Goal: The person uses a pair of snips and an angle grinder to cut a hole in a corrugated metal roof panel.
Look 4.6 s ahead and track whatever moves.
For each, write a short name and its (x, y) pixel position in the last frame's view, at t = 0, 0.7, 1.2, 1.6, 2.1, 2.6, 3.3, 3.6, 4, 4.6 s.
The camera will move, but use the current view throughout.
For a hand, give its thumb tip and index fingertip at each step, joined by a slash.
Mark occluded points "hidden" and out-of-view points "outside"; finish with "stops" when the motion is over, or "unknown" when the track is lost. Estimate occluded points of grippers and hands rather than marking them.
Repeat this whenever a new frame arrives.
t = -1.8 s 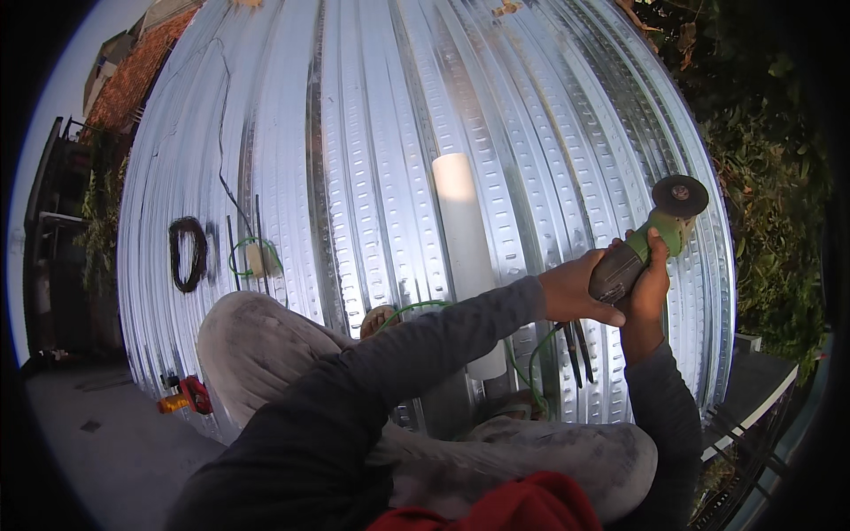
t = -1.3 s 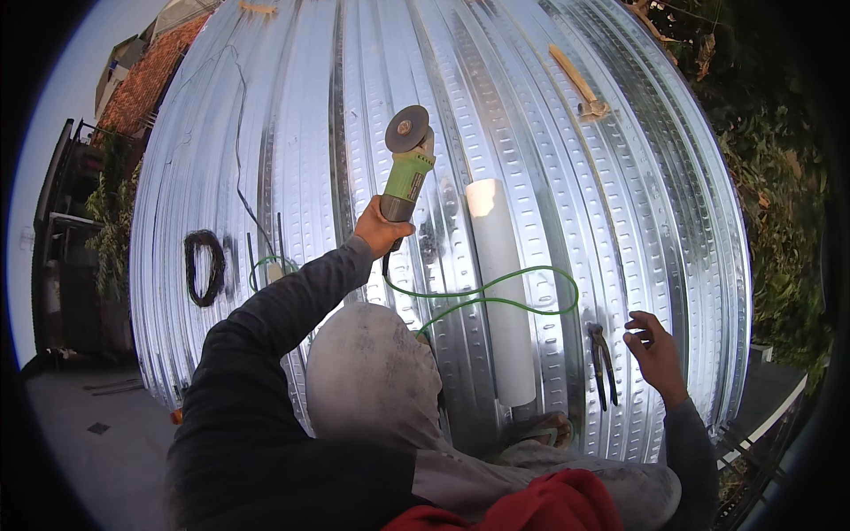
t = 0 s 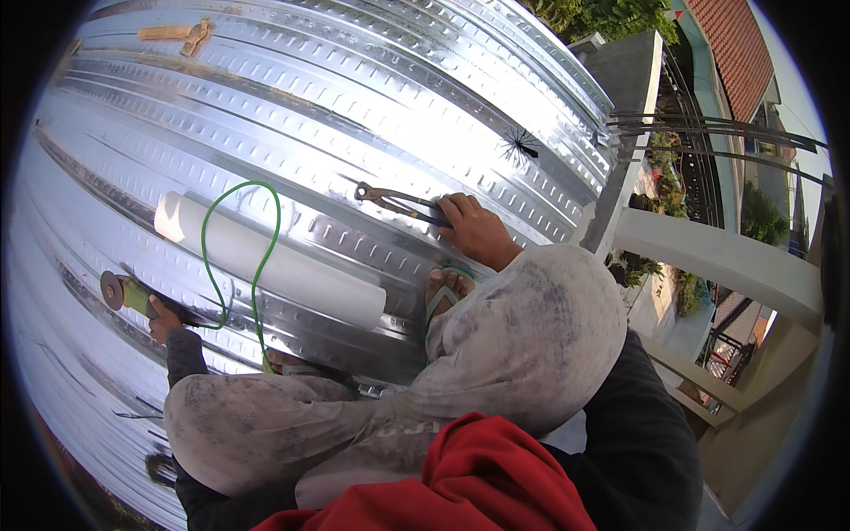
long metal pincer snips: (401, 203) (535, 207) (525, 189) (528, 178) (528, 182) (524, 199) (512, 168) (522, 165) (532, 174) (541, 201)
left hand: (153, 293)/(155, 323) (143, 312)/(135, 329) (276, 336)/(248, 329) (333, 332)/(316, 332) (290, 313)/(299, 336) (419, 142)/(394, 135) (474, 173)/(461, 170) (494, 165)/(481, 164) (562, 171)/(535, 155) (402, 322)/(402, 237)
right hand: (443, 233)/(445, 203) (530, 240)/(528, 223) (513, 207)/(505, 200) (531, 189)/(506, 177) (526, 186)/(514, 174) (516, 211)/(498, 201) (517, 188)/(502, 176) (526, 186)/(507, 177) (526, 181)/(518, 170) (533, 216)/(517, 208)

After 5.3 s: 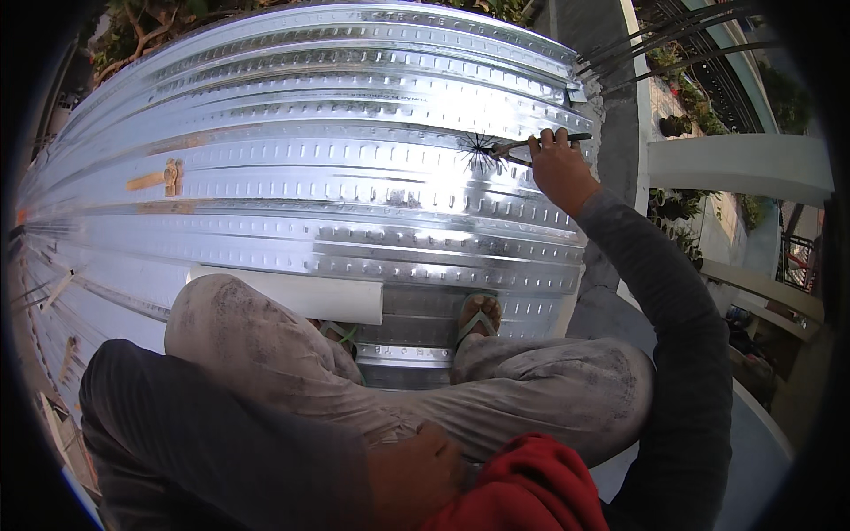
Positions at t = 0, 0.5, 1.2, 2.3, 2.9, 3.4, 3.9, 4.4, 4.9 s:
green angle grinder: (219, 378) (219, 378) (219, 378) (219, 378) (221, 380) (169, 230) (519, 192) (505, 206) (503, 190)
long metal pincer snips: (529, 149) (477, 183) (484, 177) (451, 224) (458, 259) (466, 294) stops
left hand: (429, 507)/(442, 483) (392, 464)/(393, 445) (366, 438)/(366, 422) (219, 221)/(219, 224) (239, 367)/(251, 378) (177, 272)/(183, 266) (465, 234)/(472, 210) (451, 241)/(448, 236) (488, 233)/(466, 226)
right hand: (544, 160)/(545, 144) (478, 199)/(473, 202) (473, 193)/(468, 201) (477, 255)/(483, 224) (495, 301)/(472, 278) (254, 230)/(268, 211) (523, 180)/(509, 179) (502, 196)/(496, 197) (490, 192)/(487, 193)

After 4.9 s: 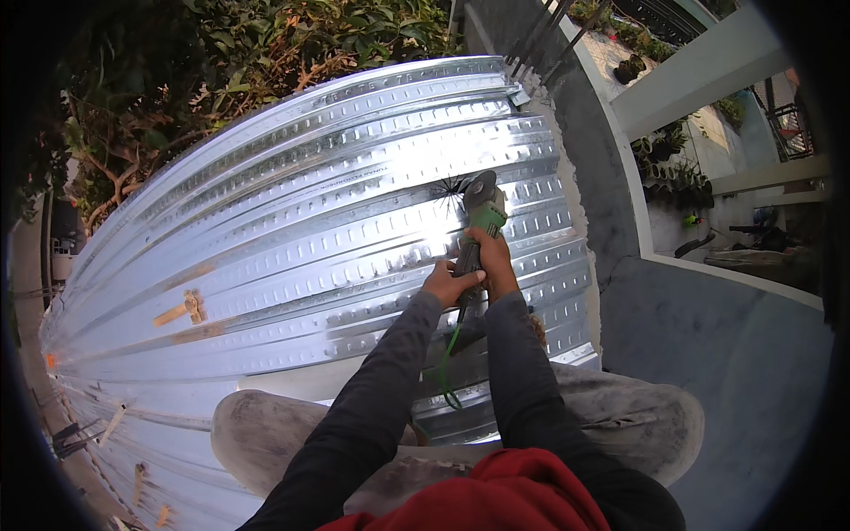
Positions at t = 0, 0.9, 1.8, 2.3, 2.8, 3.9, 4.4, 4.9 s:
green angle grinder: (481, 223) (474, 229) (468, 217) (470, 216) (469, 218) (455, 204) (295, 279) (236, 391)
left hand: (480, 271)/(461, 270) (494, 284)/(476, 267) (488, 268)/(462, 256) (492, 271)/(462, 256) (487, 269)/(459, 256) (435, 284)/(437, 243) (325, 338)/(313, 309) (289, 394)/(271, 396)
right hand: (469, 230)/(469, 231) (470, 232)/(472, 240) (469, 217)/(469, 229) (471, 221)/(471, 230) (469, 220)/(468, 229) (464, 189)/(454, 197) (288, 285)/(299, 268) (504, 337)/(487, 315)

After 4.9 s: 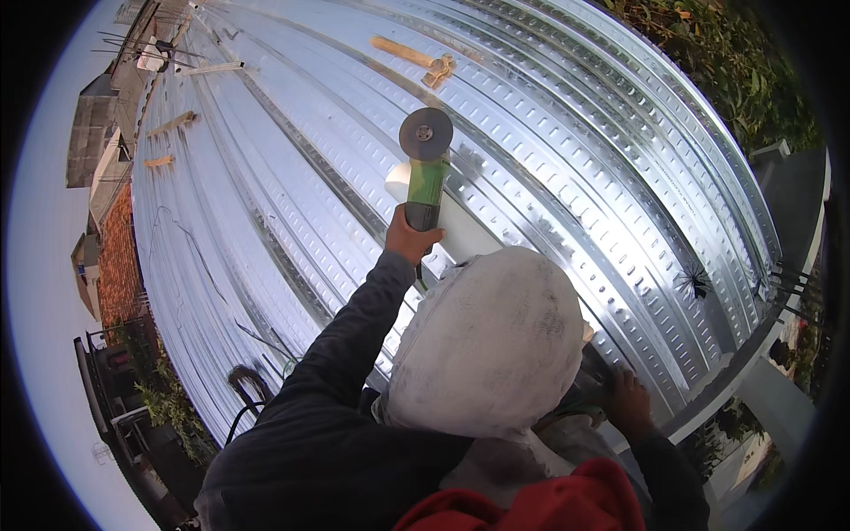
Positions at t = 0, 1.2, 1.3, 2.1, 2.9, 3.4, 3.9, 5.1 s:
green angle grinder: (425, 177) (679, 326) (680, 327) (686, 319) stops
left hand: (448, 231)/(424, 211) (638, 352)/(624, 349) (636, 353)/(623, 350) (643, 366)/(640, 341) (661, 376)/(647, 345) (657, 368)/(647, 343) (661, 369)/(649, 347) (672, 373)/(660, 357)
right hand: (608, 395)/(621, 370) (674, 318)/(675, 321) (674, 319)/(674, 322) (683, 314)/(679, 315) (682, 315)/(680, 316) (681, 313)/(679, 314) (679, 311)/(677, 312) (681, 316)/(691, 323)

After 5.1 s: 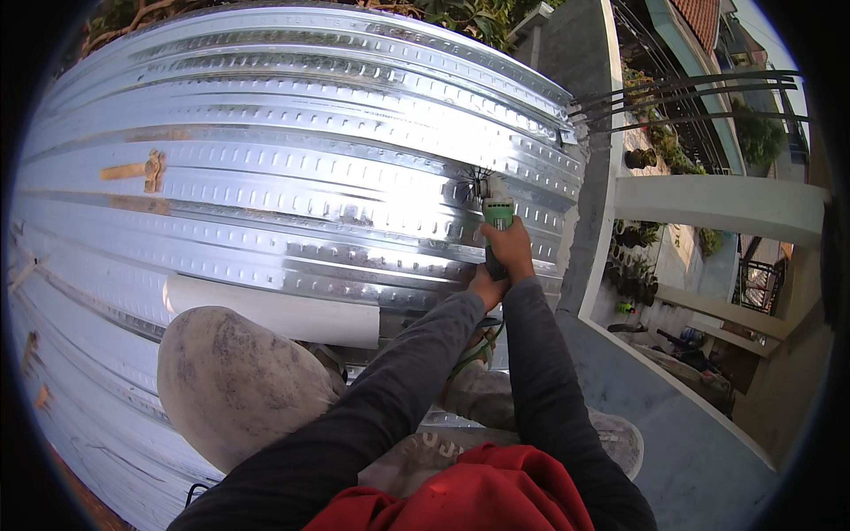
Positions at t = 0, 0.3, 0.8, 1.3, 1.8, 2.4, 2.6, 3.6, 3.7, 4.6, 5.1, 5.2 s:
green angle grinder: (497, 216) (493, 212) (494, 213) (495, 212) (494, 211) (480, 239) (483, 241) (492, 215) (498, 218) (496, 211) (379, 181) (347, 177)
left hand: (516, 275)/(497, 268) (511, 272)/(498, 262) (512, 274)/(507, 260) (512, 271)/(509, 258) (507, 270)/(506, 264) (502, 302)/(492, 276) (498, 300)/(494, 276) (512, 292)/(511, 266) (521, 282)/(511, 261) (505, 266)/(488, 248) (366, 244)/(362, 218) (323, 245)/(320, 209)
right hand: (486, 226)/(504, 222) (481, 222)/(502, 217) (483, 224)/(506, 218) (482, 223)/(505, 218) (482, 223)/(505, 220) (469, 255)/(495, 247) (471, 256)/(498, 248) (482, 234)/(512, 223) (487, 230)/(511, 222) (493, 206)/(485, 208) (383, 201)/(380, 199) (402, 245)/(412, 233)

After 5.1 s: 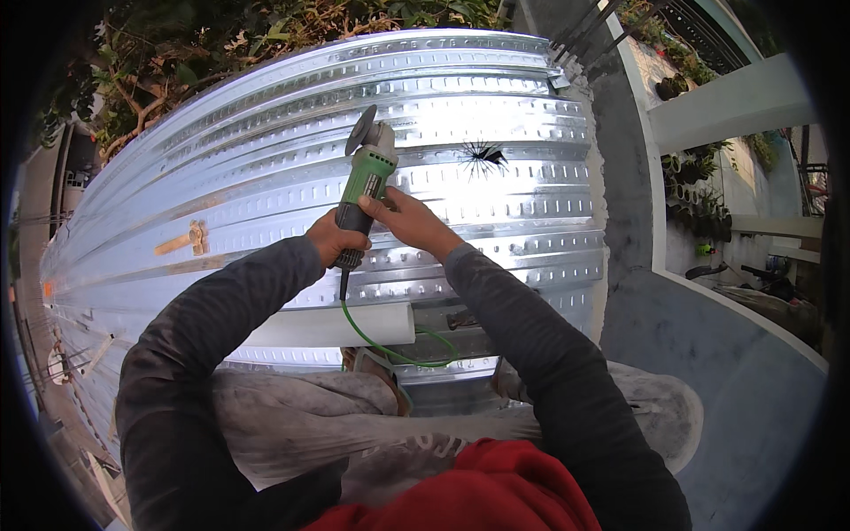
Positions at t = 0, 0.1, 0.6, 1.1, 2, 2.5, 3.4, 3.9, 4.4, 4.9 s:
green angle grinder: (365, 186) (338, 192) (482, 142) (505, 158) (500, 178) (502, 180) (506, 182) stops
left hand: (367, 245)/(364, 223) (332, 256)/(326, 227) (474, 212)/(465, 218) (505, 238)/(515, 244) (553, 229)/(534, 213) (557, 233)/(536, 209) (557, 234)/(532, 208) (557, 240)/(534, 217) stops
right hand: (365, 203)/(378, 201) (403, 238)/(422, 224) (497, 133)/(493, 140) (491, 161)/(503, 156) (493, 196)/(518, 177) (495, 198)/(520, 181) stops

